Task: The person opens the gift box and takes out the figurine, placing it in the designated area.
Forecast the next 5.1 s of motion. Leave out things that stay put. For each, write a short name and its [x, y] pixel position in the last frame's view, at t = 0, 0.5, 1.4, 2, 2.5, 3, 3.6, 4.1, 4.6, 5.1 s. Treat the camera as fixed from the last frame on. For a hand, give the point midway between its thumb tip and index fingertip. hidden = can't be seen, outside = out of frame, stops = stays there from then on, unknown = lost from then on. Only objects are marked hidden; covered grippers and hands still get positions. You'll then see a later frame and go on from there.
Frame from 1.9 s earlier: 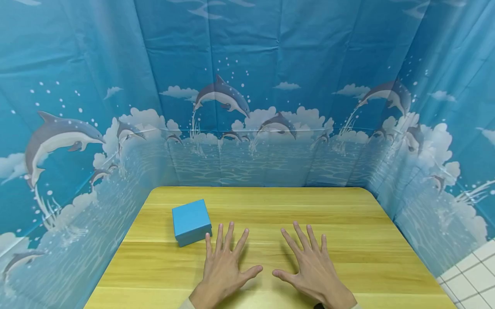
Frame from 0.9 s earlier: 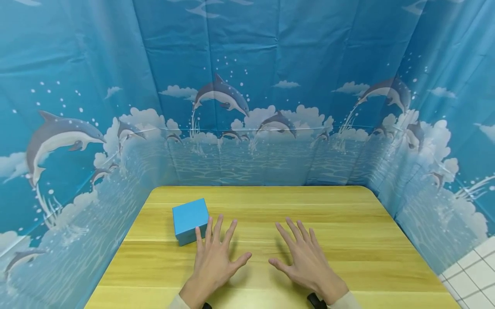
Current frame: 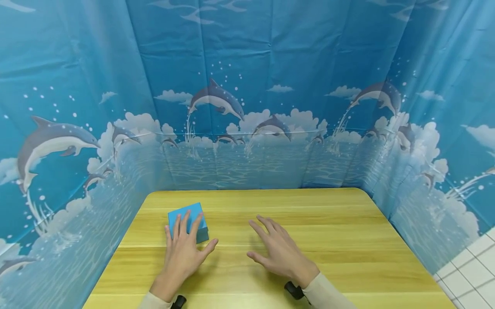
blue gift box base: [189, 233] [189, 233] [189, 233] [190, 233] [193, 235] [199, 237] [206, 240] [213, 241] [224, 244] [233, 245]
blue gift box lid: [187, 221] [187, 221] [187, 221] [188, 221] [190, 223] [196, 225] [204, 228] [212, 230] [223, 233] [233, 235]
left hand: [217, 226] [200, 220] [197, 223] [198, 224] [200, 225] [206, 227] [214, 231] [222, 233] [234, 236] [242, 238]
right hand: [255, 236] [236, 235] [213, 232] [213, 233] [215, 234] [221, 235] [229, 239] [237, 242] [248, 246] [257, 248]

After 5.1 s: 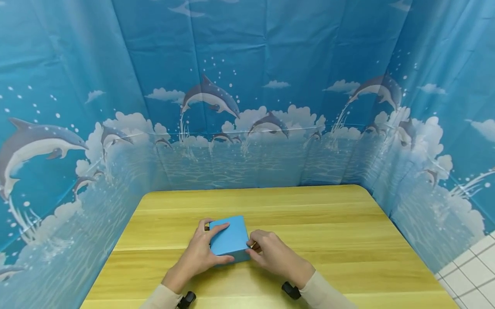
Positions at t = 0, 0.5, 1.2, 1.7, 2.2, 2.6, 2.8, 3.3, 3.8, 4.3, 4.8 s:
blue gift box base: [230, 248] [237, 251] [248, 256] [255, 259] [257, 261] [258, 261] [258, 261] stops
blue gift box lid: [229, 237] [236, 240] [247, 245] [255, 248] [257, 250] stops
left hand: [239, 239] [247, 243] [258, 248] [265, 250] [267, 253] [267, 253] [268, 252] [266, 252] [259, 252] [251, 251] [252, 250]
right hand: [254, 250] [262, 256] [273, 259] [270, 244] [272, 249] [272, 250] [273, 250] [272, 251] [272, 254] [278, 246] [278, 247]

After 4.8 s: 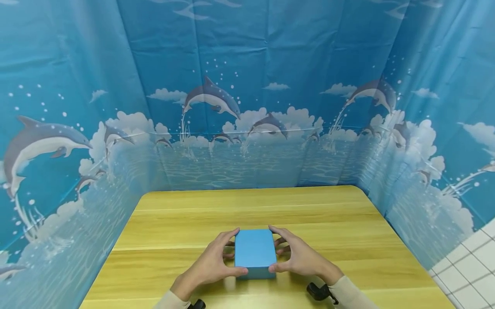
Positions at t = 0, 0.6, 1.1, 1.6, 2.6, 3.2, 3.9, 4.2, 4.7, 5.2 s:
blue gift box lid: [255, 249] [254, 246] [253, 245] [252, 243] [248, 236] [243, 232] [233, 229] [226, 228] [213, 226] [206, 223]
left hand: [251, 247] [251, 245] [250, 244] [249, 241] [243, 235] [239, 229] [227, 220] [220, 218] [208, 217] [201, 221]
right hand: [277, 244] [276, 242] [275, 240] [275, 238] [270, 225] [267, 223] [256, 222] [250, 221] [239, 221] [231, 224]

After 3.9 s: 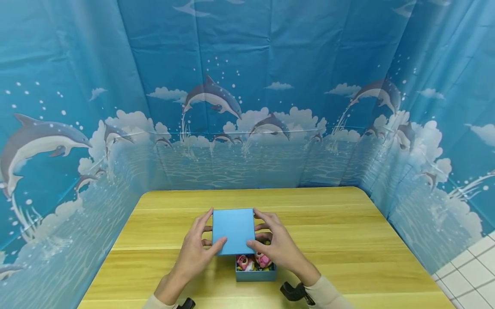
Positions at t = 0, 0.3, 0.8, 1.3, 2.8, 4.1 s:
blue gift box lid: [234, 232] [227, 230] [213, 229] [206, 225] [196, 238] [195, 242]
left hand: [228, 222] [221, 220] [209, 220] [202, 223] [190, 248] [227, 246]
right hand: [257, 224] [251, 223] [240, 223] [232, 227] [216, 255] [233, 242]

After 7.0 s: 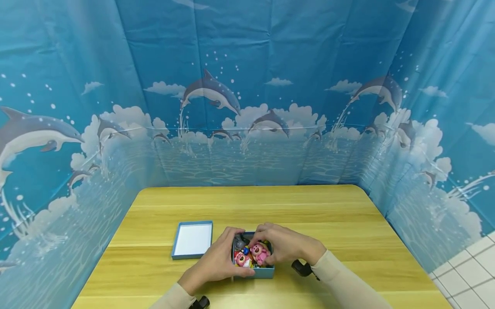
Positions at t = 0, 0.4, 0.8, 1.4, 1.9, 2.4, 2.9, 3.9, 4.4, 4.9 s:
pink bear figurine: [260, 253] [260, 253] [260, 252] [261, 251] [261, 248] [263, 245] [264, 240] [268, 232] [272, 228] [276, 224]
right hand: [264, 256] [264, 256] [264, 254] [264, 251] [265, 249] [267, 245] [269, 240] [272, 232] [275, 228] [280, 222]

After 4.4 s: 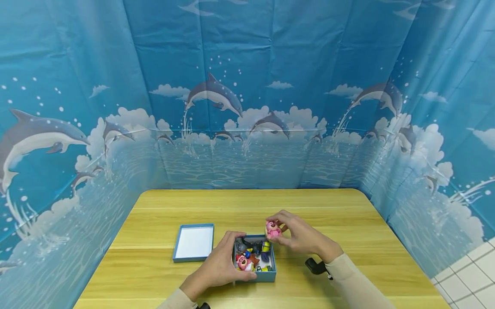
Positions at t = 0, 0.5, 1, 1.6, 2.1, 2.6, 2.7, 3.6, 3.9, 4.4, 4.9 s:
right hand: [276, 230] [281, 224] [283, 225] [284, 227] [283, 227] [283, 227] [283, 227] [282, 225] [280, 225] [275, 229] [267, 236]

